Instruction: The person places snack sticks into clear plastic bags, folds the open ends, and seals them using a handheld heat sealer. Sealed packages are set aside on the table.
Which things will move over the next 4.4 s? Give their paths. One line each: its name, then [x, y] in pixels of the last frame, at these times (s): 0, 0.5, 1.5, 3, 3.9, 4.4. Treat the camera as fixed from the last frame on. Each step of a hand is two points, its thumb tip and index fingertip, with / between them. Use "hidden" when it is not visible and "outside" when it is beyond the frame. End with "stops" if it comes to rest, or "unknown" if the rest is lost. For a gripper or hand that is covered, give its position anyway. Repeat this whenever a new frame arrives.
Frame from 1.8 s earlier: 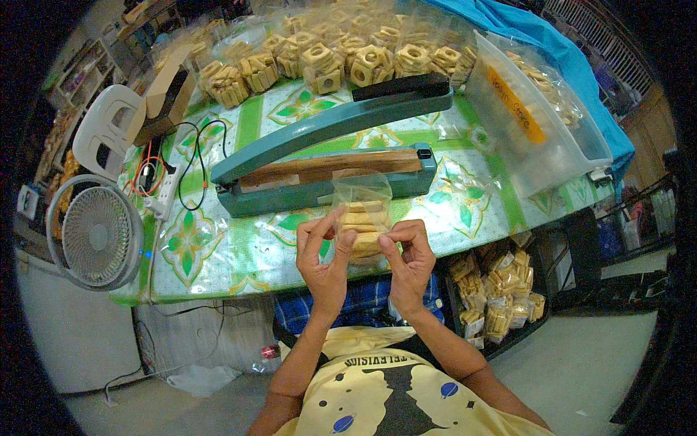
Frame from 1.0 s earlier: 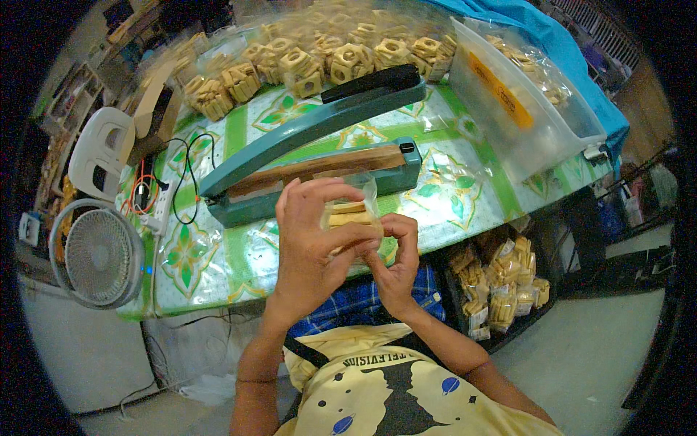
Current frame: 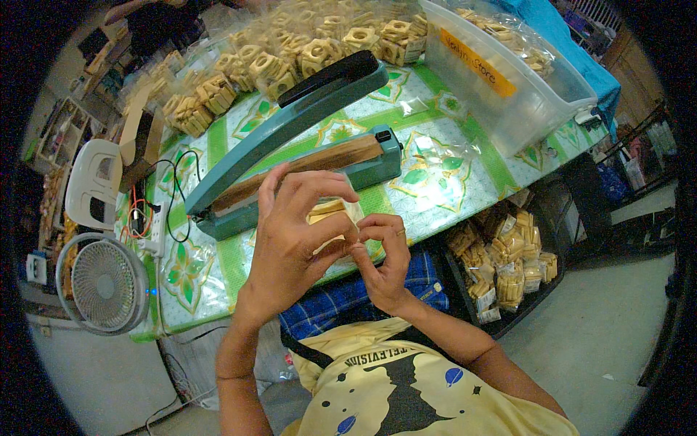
left hand: [351, 244]/[348, 232] [334, 239]/[337, 226] [336, 239]/[312, 232] [336, 239]/[307, 233] [340, 247]/[311, 232] [338, 245]/[313, 232]
right hand: [345, 246]/[361, 236] [353, 238]/[359, 235] [317, 228]/[321, 202] [313, 228]/[321, 199] [316, 246]/[319, 223] [318, 248]/[318, 236]

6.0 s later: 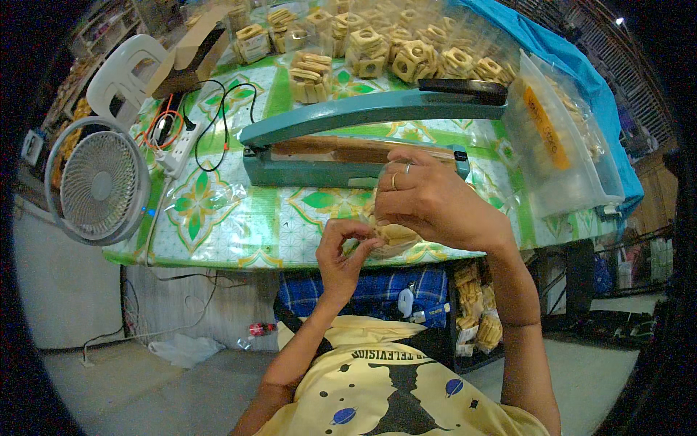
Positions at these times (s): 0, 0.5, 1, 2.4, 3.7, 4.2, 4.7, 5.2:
clear plastic bag of biscuits: [394, 229] [390, 225] [386, 227] [384, 219] [387, 226] [389, 222] [398, 215] [400, 218]
left hand: [377, 238]/[365, 234] [369, 231]/[361, 231] [363, 239]/[362, 227] [347, 215]/[347, 201] [366, 193]/[357, 188] [373, 203]/[368, 200] [370, 198]/[377, 200] [386, 213]/[387, 201]
right hand: [391, 230]/[391, 218] [391, 220]/[392, 208] [381, 221]/[386, 213] [415, 205]/[408, 191] [411, 202]/[416, 193] [413, 201]/[420, 211] [421, 196]/[428, 208] [420, 222]/[424, 214]

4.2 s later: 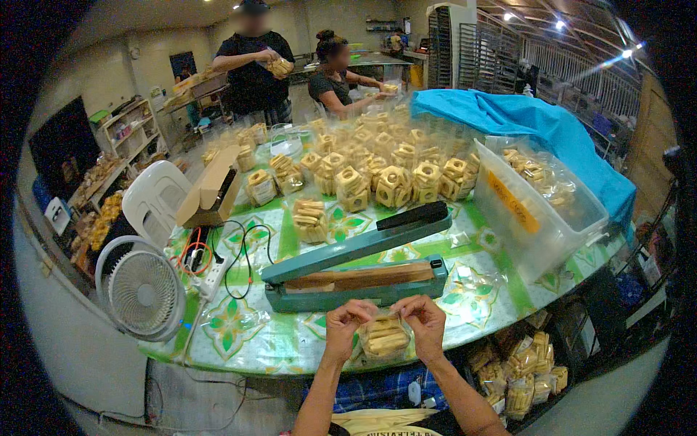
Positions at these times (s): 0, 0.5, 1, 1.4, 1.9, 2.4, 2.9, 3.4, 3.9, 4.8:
left hand: [371, 320]/[366, 318] [367, 317]/[372, 317] [377, 326]/[377, 317] [379, 329]/[381, 321] [384, 328]/[384, 320] [400, 357]/[356, 290] [403, 357]/[373, 305] [405, 354]/[378, 306] [404, 351]/[373, 313] [404, 353]/[374, 313]
right hand: [401, 313]/[407, 319] [406, 307]/[413, 316] [406, 328]/[408, 321] [404, 326]/[405, 323] [401, 327]/[402, 321] [417, 307]/[420, 291] [390, 317]/[391, 312] [390, 324]/[392, 320] [389, 321]/[393, 319] [401, 330]/[405, 320]

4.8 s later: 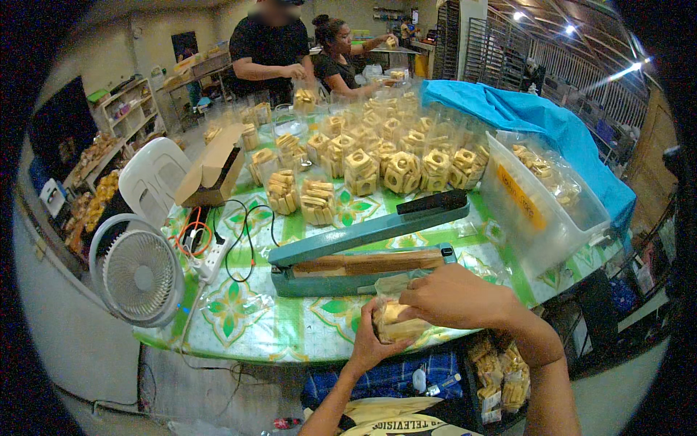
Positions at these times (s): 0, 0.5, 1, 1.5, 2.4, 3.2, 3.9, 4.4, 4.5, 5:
left hand: [412, 341]/[383, 300] [379, 307]/[381, 296] [382, 296]/[382, 295] [385, 328]/[384, 306] [389, 317]/[389, 308] [388, 312]/[388, 303] [391, 317]/[390, 312] [393, 322]/[394, 312] [394, 319]/[394, 311] [403, 314]/[392, 301]
right hand: [416, 317]/[419, 308] [434, 292]/[430, 277] [414, 296]/[418, 293] [423, 329]/[422, 316] [418, 314]/[418, 309] [418, 307]/[416, 302] [419, 316]/[419, 313] [416, 319]/[415, 311] [416, 319]/[415, 311] [417, 312]/[428, 311]

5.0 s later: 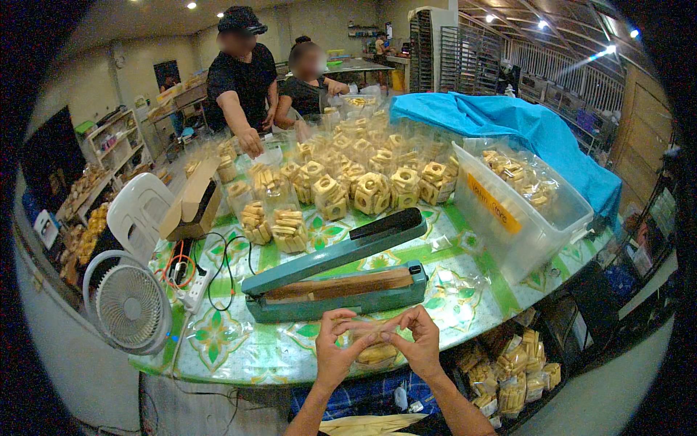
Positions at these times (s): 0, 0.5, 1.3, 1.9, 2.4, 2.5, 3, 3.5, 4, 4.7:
left hand: [372, 334]/[360, 322] [366, 331]/[361, 315] [361, 351]/[349, 353] [367, 345]/[359, 342] [362, 347]/[361, 339] [363, 348]/[362, 340] [362, 345]/[358, 338] [367, 340]/[354, 319] [358, 338]/[337, 320] [351, 332]/[356, 326]
right hand: [384, 332]/[396, 331] [382, 336]/[384, 331] [379, 337]/[384, 331] [380, 340]/[381, 333] [380, 341]/[380, 333] [382, 340]/[382, 334] [380, 341]/[382, 335] [381, 340]/[384, 334] [379, 339]/[381, 331] [369, 335]/[363, 329]

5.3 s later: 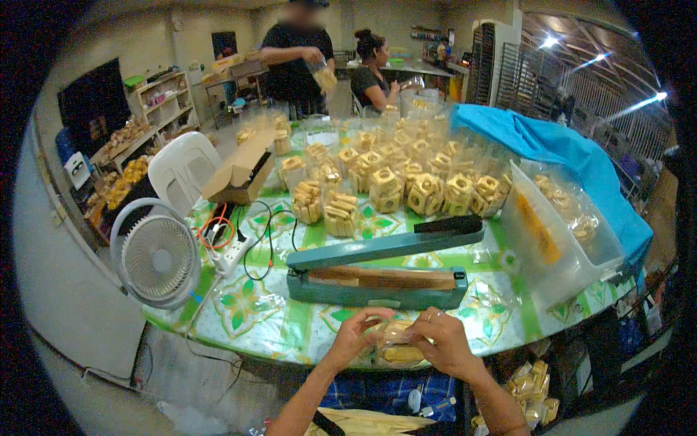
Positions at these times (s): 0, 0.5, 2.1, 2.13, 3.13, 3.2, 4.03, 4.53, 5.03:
clear plastic bag of biscuits: [401, 343] [414, 352] [406, 335] [405, 335] [401, 335] [402, 335] [402, 338] [399, 342] [408, 321]
left hand: [383, 332]/[391, 313] [374, 346]/[409, 351] [369, 316]/[410, 325] [368, 316]/[410, 325] [365, 316]/[404, 326] [366, 315]/[404, 325] [369, 319]/[404, 329] [366, 322]/[402, 331] [373, 307]/[409, 311]
right hand: [412, 340]/[408, 334] [413, 315]/[416, 310] [416, 257]/[415, 263] [416, 256]/[416, 264] [415, 256]/[415, 267] [415, 253]/[417, 269] [415, 256]/[417, 268] [415, 256]/[416, 265] [435, 238]/[437, 237]

